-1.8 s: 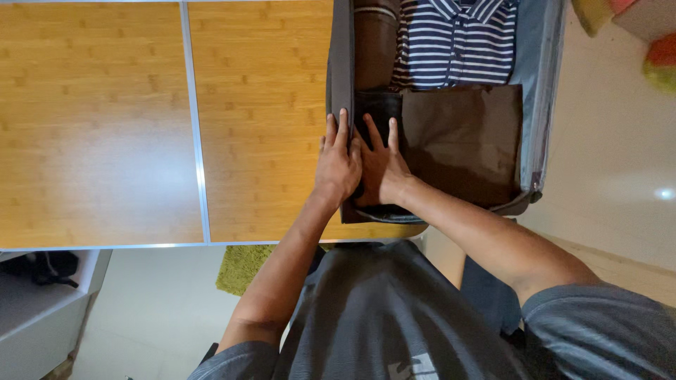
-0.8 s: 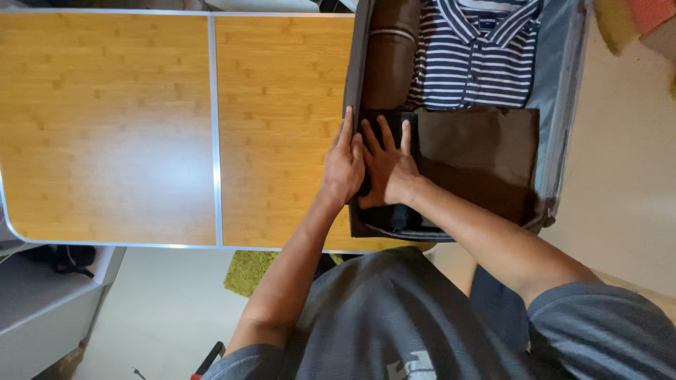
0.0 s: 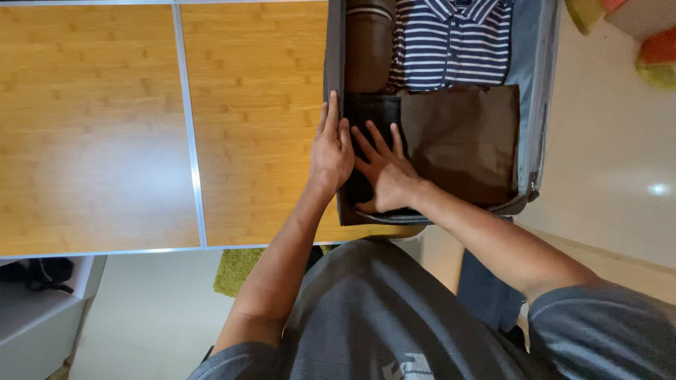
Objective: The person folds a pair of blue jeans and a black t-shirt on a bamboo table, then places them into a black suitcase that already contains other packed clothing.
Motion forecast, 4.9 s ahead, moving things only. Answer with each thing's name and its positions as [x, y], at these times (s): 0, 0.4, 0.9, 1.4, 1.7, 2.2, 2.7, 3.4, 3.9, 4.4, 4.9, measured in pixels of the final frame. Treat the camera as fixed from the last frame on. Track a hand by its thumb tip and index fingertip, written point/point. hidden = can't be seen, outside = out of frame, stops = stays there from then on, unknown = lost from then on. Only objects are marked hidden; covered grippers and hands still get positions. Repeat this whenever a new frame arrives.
blue jeans: hidden hidden hidden hidden hidden hidden [505, 245] [505, 245] [505, 245] [511, 235] [477, 269]
left hand: [345, 119]/[332, 89] [356, 122]/[342, 90] [415, 183]/[402, 133] [413, 192]/[406, 140] [417, 194]/[408, 140] [417, 202]/[393, 180] [378, 189]/[388, 150] [387, 241]/[392, 210] [428, 331]/[424, 305] [437, 329]/[432, 309] [446, 323]/[424, 308]
right hand: [363, 210]/[345, 149] [361, 208]/[352, 145] [402, 127]/[403, 96] [426, 134]/[450, 98] [432, 138]/[462, 98] [460, 169]/[488, 174] [431, 227]/[458, 208] [440, 328]/[451, 320] [499, 310]/[525, 306] [499, 289]/[514, 288] [433, 353]/[428, 347]

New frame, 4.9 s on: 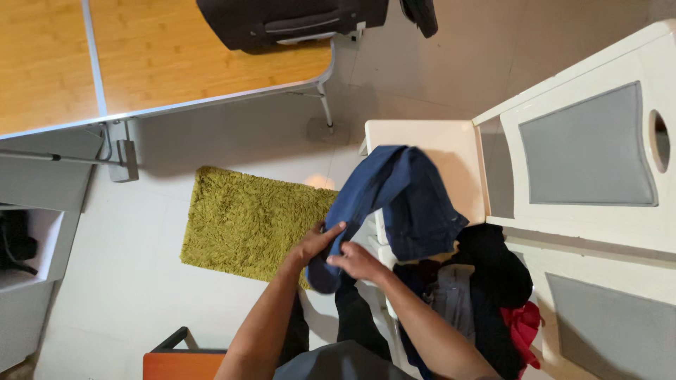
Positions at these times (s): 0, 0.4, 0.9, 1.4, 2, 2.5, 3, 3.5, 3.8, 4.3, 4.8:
blue jeans: [393, 195] [328, 239] [202, 214] [150, 236] [106, 200] [74, 145] [70, 98] [153, 99] [149, 111] [154, 119] [154, 124]
left hand: [338, 221]/[327, 226] [280, 285]/[287, 272] [80, 286]/[123, 257] [15, 289]/[32, 263] outside outside outside [25, 81]/[17, 66] [33, 69]/[19, 50] [25, 64]/[26, 66] [62, 85]/[68, 80]
right hand: [331, 258]/[331, 258] [340, 227]/[317, 242] [155, 298]/[155, 265] [75, 281]/[103, 246] [36, 237]/[1, 227] outside outside [127, 68]/[143, 60] [89, 56]/[99, 35] [105, 52]/[113, 38] [85, 98]/[92, 91]

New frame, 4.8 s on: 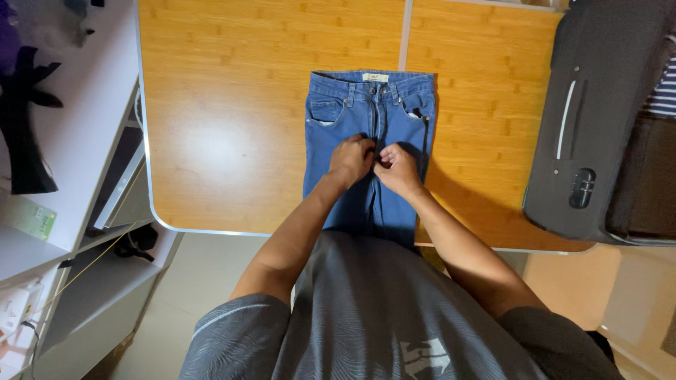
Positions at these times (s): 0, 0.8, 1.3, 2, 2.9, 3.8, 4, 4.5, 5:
left hand: [370, 153]/[372, 146] [368, 94]/[368, 94] [369, 114]/[371, 110] [363, 99]/[363, 93] [375, 99]/[375, 97] [374, 94]/[374, 94] [373, 90]/[374, 92] [384, 105]/[376, 95] [375, 97]/[373, 91]
right hand: [374, 162]/[382, 156] [369, 170]/[377, 164] [379, 116]/[383, 108] [362, 85]/[378, 108] [386, 104]/[381, 102] [381, 105]/[379, 103] [380, 104]/[379, 99] [390, 98]/[377, 100] [384, 96]/[381, 79]

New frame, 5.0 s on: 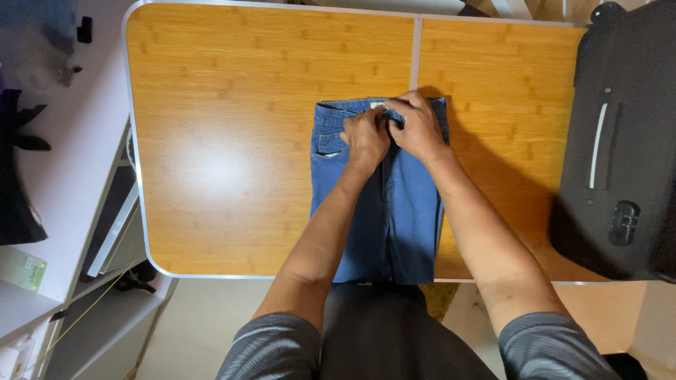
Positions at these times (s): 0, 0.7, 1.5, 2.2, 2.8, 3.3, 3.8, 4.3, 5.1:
blue jeans: [384, 191] [381, 193] [378, 196] [379, 195] [382, 196] [392, 218] [398, 308] [394, 334] [384, 277]
left hand: [382, 121]/[380, 113] [377, 125]/[378, 119] [371, 127]/[361, 113] [366, 125]/[363, 114] [333, 140]/[339, 133] [352, 168]/[342, 164] [406, 315]/[419, 284] [404, 324]/[383, 326] [425, 322]/[407, 329]
right hand: [393, 122]/[389, 105] [388, 121]/[386, 116] [383, 126]/[380, 122] [398, 141]/[402, 123] [435, 148]/[432, 143] [452, 162]/[466, 168] [401, 303]/[405, 296] [391, 334]/[417, 334] [367, 247]/[388, 224]

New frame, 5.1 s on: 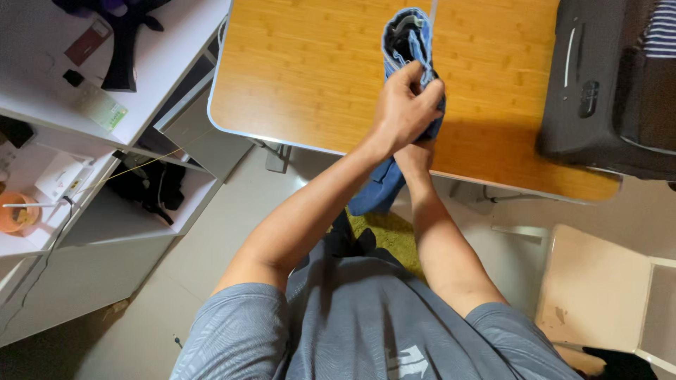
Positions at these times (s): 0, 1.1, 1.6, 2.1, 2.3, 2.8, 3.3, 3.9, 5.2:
blue jeans: [401, 121] [399, 49] [396, 36] [392, 89] [386, 86] [380, 72] [380, 69] [356, 69] [370, 67]
left hand: [436, 80]/[420, 91] outside [260, 48]/[258, 50] [284, 95]/[286, 101] [292, 94]/[293, 97] [266, 91]/[281, 93] [288, 87]/[297, 89] [245, 86]/[256, 83] [233, 28]/[243, 28]
right hand: [387, 132]/[408, 119] [523, 87]/[525, 83] [516, 65]/[513, 70] [460, 116]/[456, 120] [459, 100]/[456, 102] [462, 76]/[454, 82] [456, 72]/[447, 73] [441, 55]/[426, 54] [529, 80]/[533, 81]

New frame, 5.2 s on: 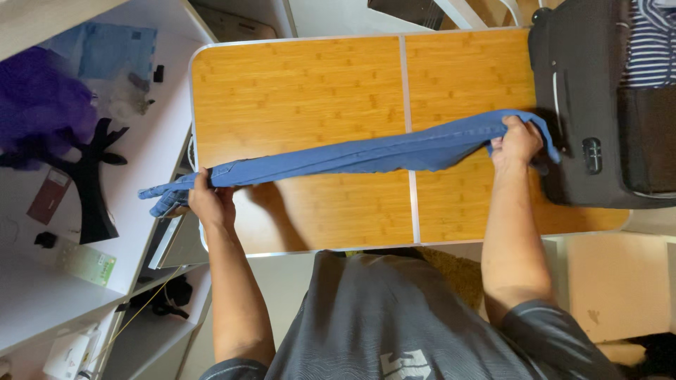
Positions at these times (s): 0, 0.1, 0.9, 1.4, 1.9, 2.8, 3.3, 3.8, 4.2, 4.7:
blue jeans: [354, 157] [349, 153] [339, 160] [342, 168] [421, 130] [370, 142] [365, 138] [374, 136] [373, 138] [367, 141]
left hand: [199, 172]/[208, 164] [195, 171]/[204, 167] [240, 216]/[250, 211] [217, 227]/[225, 219] [276, 200]/[283, 198] [293, 182]/[286, 180] [317, 170]/[312, 163] [334, 142]/[331, 141] [338, 143]/[336, 145] [287, 172]/[275, 160]
right hand: [513, 117]/[517, 117] [496, 108]/[504, 106] [503, 116]/[481, 120] [509, 127]/[509, 120] [584, 22]/[595, 8] [328, 178]/[336, 154] [377, 166]/[377, 161] [341, 189]/[345, 175] [349, 167]/[357, 162] [334, 172]/[340, 160]

